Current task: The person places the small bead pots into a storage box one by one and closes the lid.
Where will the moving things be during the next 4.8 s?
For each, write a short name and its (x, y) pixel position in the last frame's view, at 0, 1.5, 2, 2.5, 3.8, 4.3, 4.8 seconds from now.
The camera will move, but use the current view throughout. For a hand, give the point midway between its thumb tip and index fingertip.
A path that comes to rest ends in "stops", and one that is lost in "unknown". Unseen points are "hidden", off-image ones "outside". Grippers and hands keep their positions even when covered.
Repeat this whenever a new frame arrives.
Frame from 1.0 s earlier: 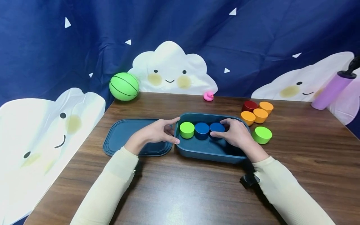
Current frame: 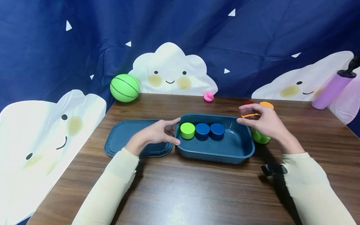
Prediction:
green bead pot: (261, 137) (261, 137) (261, 137) (263, 135) (263, 134) (264, 128) (262, 121)
right hand: (242, 114) (269, 123) (268, 128) (267, 131) (266, 131) (267, 125) (265, 118)

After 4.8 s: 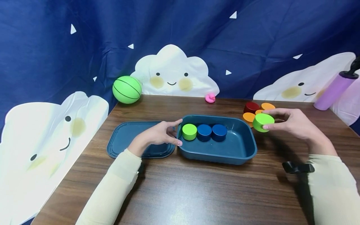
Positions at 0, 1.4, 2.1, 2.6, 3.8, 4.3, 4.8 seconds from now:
green bead pot: (263, 122) (222, 133) (211, 140) (206, 141) (193, 143) (191, 143) (188, 142)
right hand: (267, 119) (226, 130) (214, 137) (208, 139) (196, 141) stops

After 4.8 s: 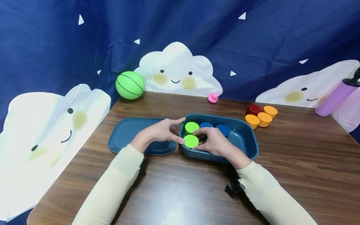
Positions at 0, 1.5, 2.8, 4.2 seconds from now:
right hand: (197, 141) (197, 139) (241, 108) (260, 116)

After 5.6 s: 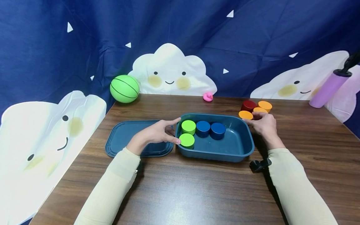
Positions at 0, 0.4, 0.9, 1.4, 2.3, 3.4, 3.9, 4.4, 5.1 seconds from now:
orange bead pot: (245, 116) (245, 116) (245, 116) (246, 116) (246, 116) (249, 111) (250, 107) (239, 107) (228, 114)
right hand: (254, 117) (254, 116) (253, 116) (253, 116) (253, 116) (256, 108) (256, 105) (246, 106) (236, 113)

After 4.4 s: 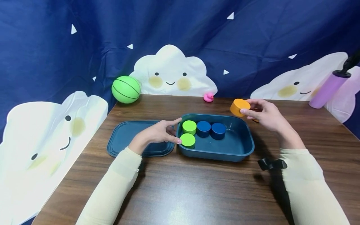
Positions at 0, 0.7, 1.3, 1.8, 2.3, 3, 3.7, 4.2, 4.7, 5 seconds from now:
orange bead pot: (240, 108) (228, 115) (223, 119) (215, 127) (209, 133) (205, 136) (204, 139) stops
right hand: (247, 106) (236, 113) (230, 117) (222, 124) (216, 130) (211, 134) (209, 136) (209, 138) stops

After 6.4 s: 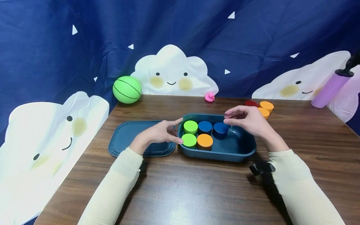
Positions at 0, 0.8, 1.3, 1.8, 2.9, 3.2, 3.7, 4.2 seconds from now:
right hand: (229, 117) (259, 106) (270, 107) (269, 111) stops

